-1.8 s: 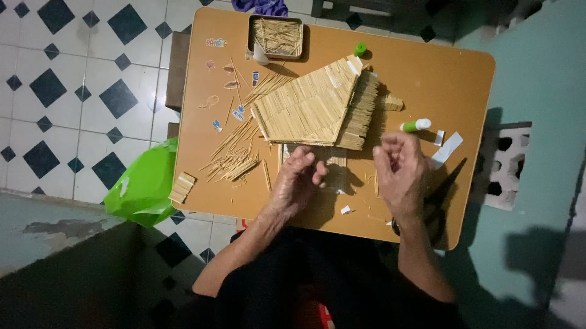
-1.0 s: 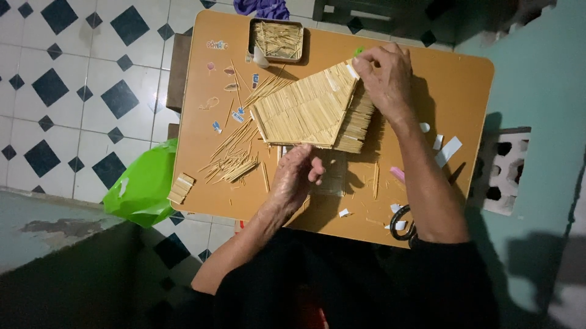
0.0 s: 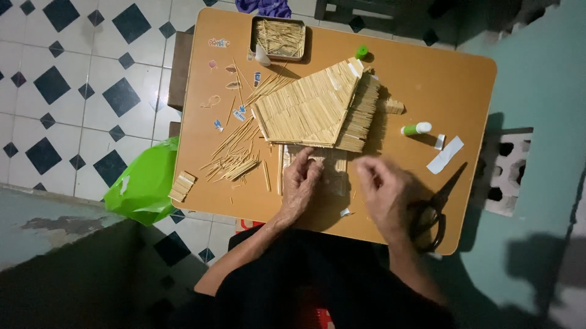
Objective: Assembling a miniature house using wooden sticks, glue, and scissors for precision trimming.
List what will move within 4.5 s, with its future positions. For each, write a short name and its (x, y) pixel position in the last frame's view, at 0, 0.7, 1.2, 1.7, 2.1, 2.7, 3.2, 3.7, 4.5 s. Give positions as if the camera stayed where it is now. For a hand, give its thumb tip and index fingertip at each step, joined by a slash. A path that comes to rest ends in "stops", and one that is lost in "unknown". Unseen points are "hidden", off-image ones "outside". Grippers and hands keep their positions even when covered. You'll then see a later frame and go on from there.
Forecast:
left hand: (322, 163)/(318, 148) (320, 165)/(319, 145) (318, 165)/(316, 145) (317, 163)/(315, 145) (315, 165)/(314, 145) (316, 164)/(313, 145) (315, 165)/(310, 146) (311, 191)/(317, 179) (265, 184)/(262, 183)
right hand: (360, 168)/(358, 164) (332, 175)/(339, 153) (333, 177)/(341, 148) (331, 177)/(335, 149) (333, 181)/(335, 149) (333, 183)/(336, 149) (331, 180)/(336, 147) (326, 182)/(316, 168) (302, 206)/(293, 199)

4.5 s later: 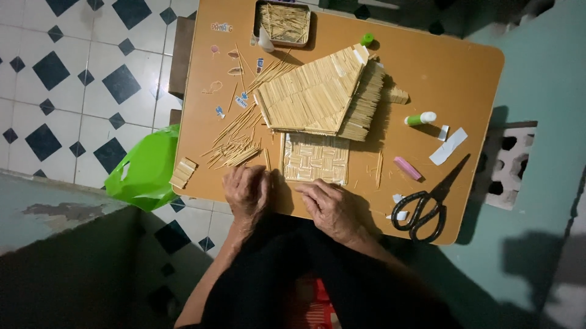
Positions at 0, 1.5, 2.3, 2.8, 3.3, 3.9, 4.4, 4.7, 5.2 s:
narrow strip of wooden sticks: (266, 159) (266, 159) (266, 159) (266, 159) (266, 159) (266, 159) (266, 159) (261, 174) hidden
small bundle of wooden sticks: (244, 156) (244, 156) (248, 157) (247, 157) (250, 155) (256, 170) (229, 169) (230, 162) (232, 162)
left hand: (266, 172)/(264, 171) (264, 174)/(259, 176) (254, 173)/(255, 180) (245, 166)/(251, 173) (237, 152)/(242, 156) (260, 175)/(254, 170) (229, 172)/(226, 171) (226, 166)/(226, 166) (227, 167)/(228, 170)
right hand: (303, 195)/(294, 187) (330, 183)/(331, 164) (327, 180)/(324, 169) (322, 183)/(317, 173) (323, 180)/(318, 172) (306, 186)/(303, 180) (290, 174)/(283, 170) (269, 159)/(269, 165) (258, 168)/(270, 172)

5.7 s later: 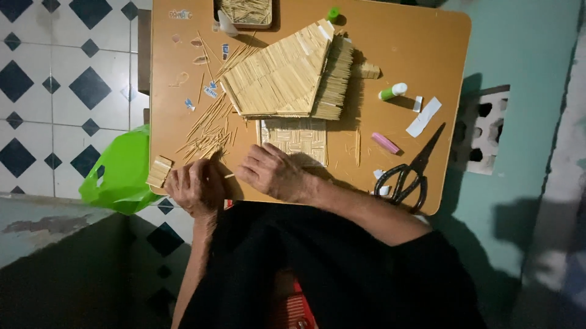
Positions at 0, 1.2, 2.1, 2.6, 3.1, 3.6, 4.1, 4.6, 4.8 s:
narrow strip of wooden sticks: hidden (263, 184) (262, 181) (247, 184) (213, 184) (217, 179) hidden hidden hidden
small bundle of wooden sticks: (214, 153) (204, 162) (204, 162) (204, 162) (200, 169) (209, 170) (219, 172) (228, 173) (229, 172)
left hand: (201, 161)/(207, 161) (264, 184)/(263, 185) (268, 184)/(271, 187) (245, 182)/(247, 187) (213, 185)/(217, 186) (214, 179)/(214, 183) (219, 173)/(217, 172) (229, 173)/(227, 173) (230, 173)/(229, 176)
right hand: (238, 171)/(249, 175) (264, 194)/(265, 190) (265, 192)/(270, 197) (254, 189)/(260, 191) (201, 159)/(205, 160) (208, 161)/(215, 160) (222, 173)/(223, 171) (229, 173)/(230, 173) (233, 174)/(235, 172)

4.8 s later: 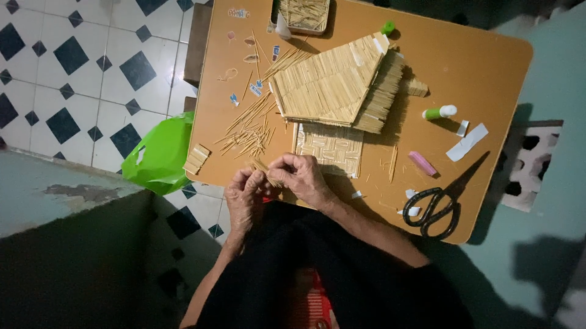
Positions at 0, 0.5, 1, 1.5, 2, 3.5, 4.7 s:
small bundle of wooden sticks: (263, 170) (262, 170) (269, 174) (270, 177) (274, 178) (247, 155) (252, 146)
left hand: (264, 171)/(261, 173) (260, 169)/(257, 169) (266, 171)/(264, 172) (265, 171)/(263, 172) (270, 174)/(267, 174) (255, 156)/(250, 158) (277, 162)/(279, 156)
right hand: (266, 172)/(269, 171) (261, 178)/(266, 173) (269, 173)/(272, 173) (269, 174)/(273, 175) (274, 171)/(276, 175) (282, 156)/(284, 162) (286, 165)/(287, 170)

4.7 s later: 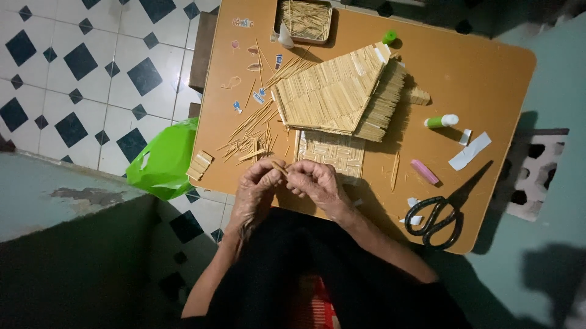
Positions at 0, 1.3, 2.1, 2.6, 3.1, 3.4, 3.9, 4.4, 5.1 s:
narrow strip of wooden sticks: (282, 171) (280, 172) (283, 183) (257, 174) (239, 157) (239, 152) (239, 154) (240, 145) (242, 135)
thin strip of wooden sticks: hidden hidden hidden (294, 171) (304, 172) (306, 176) (311, 180) (312, 188) (318, 194)
left hand: (279, 169)/(281, 163) (277, 168)/(272, 164) (286, 185)/(282, 181) (252, 174)/(247, 169) (241, 162)/(231, 160) (239, 161)/(230, 160) (237, 164)/(230, 164) (237, 151)/(231, 154) (241, 139)/(235, 143)
right hand: (288, 173)/(288, 177) (288, 169)/(287, 174) (291, 179)/(292, 181) (302, 176)/(302, 180) (310, 174)/(310, 178) (314, 177)/(313, 179) (321, 185)/(320, 186) (320, 192)/(321, 189) (325, 198)/(325, 196)

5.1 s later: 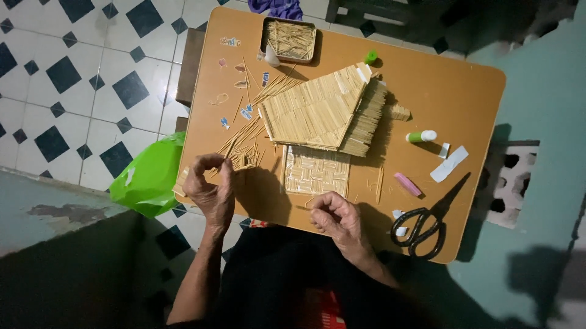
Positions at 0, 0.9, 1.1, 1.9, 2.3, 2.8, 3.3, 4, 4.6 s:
narrow strip of wooden sticks: (228, 152) (235, 145) (231, 152) (303, 198) (321, 211) (352, 232) (312, 233) (323, 215) (321, 207)
left hand: (227, 155)/(222, 160) (231, 152)/(219, 150) (232, 163)/(224, 158) (288, 201)/(295, 196) (436, 271)/(424, 276) (336, 227)/(352, 227) (302, 226)/(307, 226) (306, 208)/(307, 211) (312, 204)/(316, 189)
right hand: (311, 213)/(312, 211) (311, 211)/(313, 210) (309, 212)/(310, 210) (319, 214)/(319, 211) (345, 208)/(348, 203) (334, 209)/(336, 209) (321, 215)/(323, 216) (333, 203)/(329, 203) (331, 203)/(329, 201)

